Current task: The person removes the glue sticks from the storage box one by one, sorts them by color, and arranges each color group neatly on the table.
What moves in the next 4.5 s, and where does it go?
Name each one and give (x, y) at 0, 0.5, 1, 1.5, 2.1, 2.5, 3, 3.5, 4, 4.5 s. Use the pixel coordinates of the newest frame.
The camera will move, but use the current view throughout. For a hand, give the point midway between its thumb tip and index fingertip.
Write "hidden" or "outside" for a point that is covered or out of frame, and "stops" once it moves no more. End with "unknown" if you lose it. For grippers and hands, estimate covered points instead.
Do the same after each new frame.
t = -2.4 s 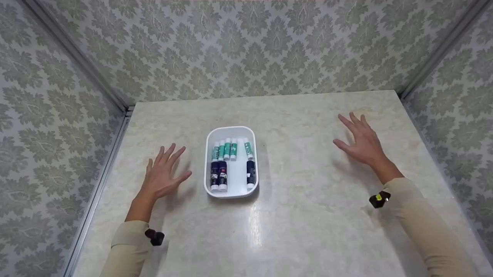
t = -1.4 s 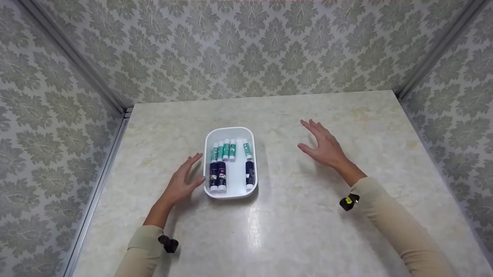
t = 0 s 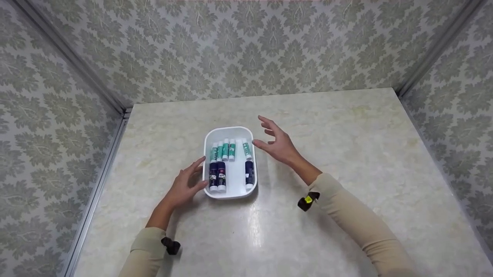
right hand: (251, 127) (235, 130) (225, 133) (220, 138) (223, 141) (223, 142) (220, 145) stops

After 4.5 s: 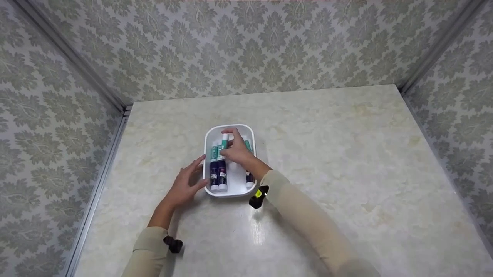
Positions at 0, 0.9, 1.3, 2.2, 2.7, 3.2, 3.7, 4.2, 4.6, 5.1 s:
green and white glue stick: (225, 143) (239, 134) (256, 130) (281, 130) (283, 137) stops
right hand: (218, 142) (233, 131) (249, 127) (274, 127) (277, 133) (277, 135) (276, 134) (272, 129) (257, 127) (235, 127)

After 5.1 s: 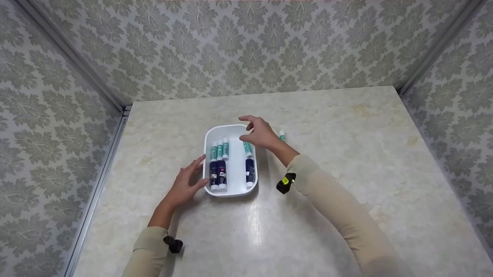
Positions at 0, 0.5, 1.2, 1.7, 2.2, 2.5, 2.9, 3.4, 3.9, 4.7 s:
green and white glue stick: (226, 148) (226, 148) (226, 148) (226, 148) (225, 149) (225, 148) (223, 145) (222, 143) (231, 141) (258, 130)
right hand: (235, 127) (221, 131) (219, 139) (220, 144) (220, 146) (219, 147) (217, 144) (216, 142) (225, 138) (252, 127)

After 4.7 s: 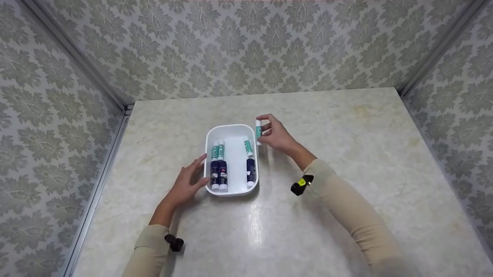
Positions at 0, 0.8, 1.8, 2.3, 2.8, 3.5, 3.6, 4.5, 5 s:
green and white glue stick: (259, 130) (291, 129) (291, 139) stops
right hand: (253, 127) (285, 126) (285, 135) (284, 135) (284, 129) (257, 130) (253, 130) (225, 136) (221, 139)

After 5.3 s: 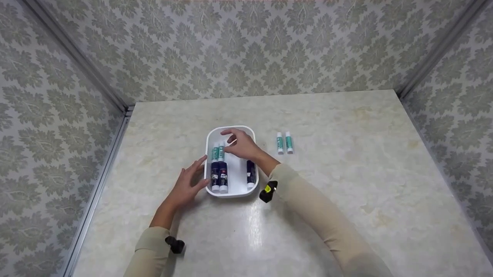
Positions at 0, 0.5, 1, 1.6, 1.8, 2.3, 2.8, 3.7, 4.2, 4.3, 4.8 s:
green and white glue stick: (244, 149) (244, 149) (244, 149) (228, 152) (228, 153) (227, 152) (227, 146) (241, 136) (261, 130) (266, 130) (284, 129)
right hand: (219, 141) (220, 139) (221, 144) (221, 150) (221, 150) (222, 150) (219, 144) (233, 132) (255, 126) (259, 126) (277, 126)

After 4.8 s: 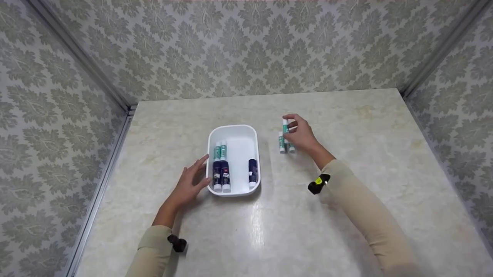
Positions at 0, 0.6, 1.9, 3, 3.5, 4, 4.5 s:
green and white glue stick: (286, 129) (296, 134) (295, 139) hidden (299, 139) stops
right hand: (279, 125) (289, 130) (288, 134) (280, 129) (261, 129) (237, 131) (222, 137)

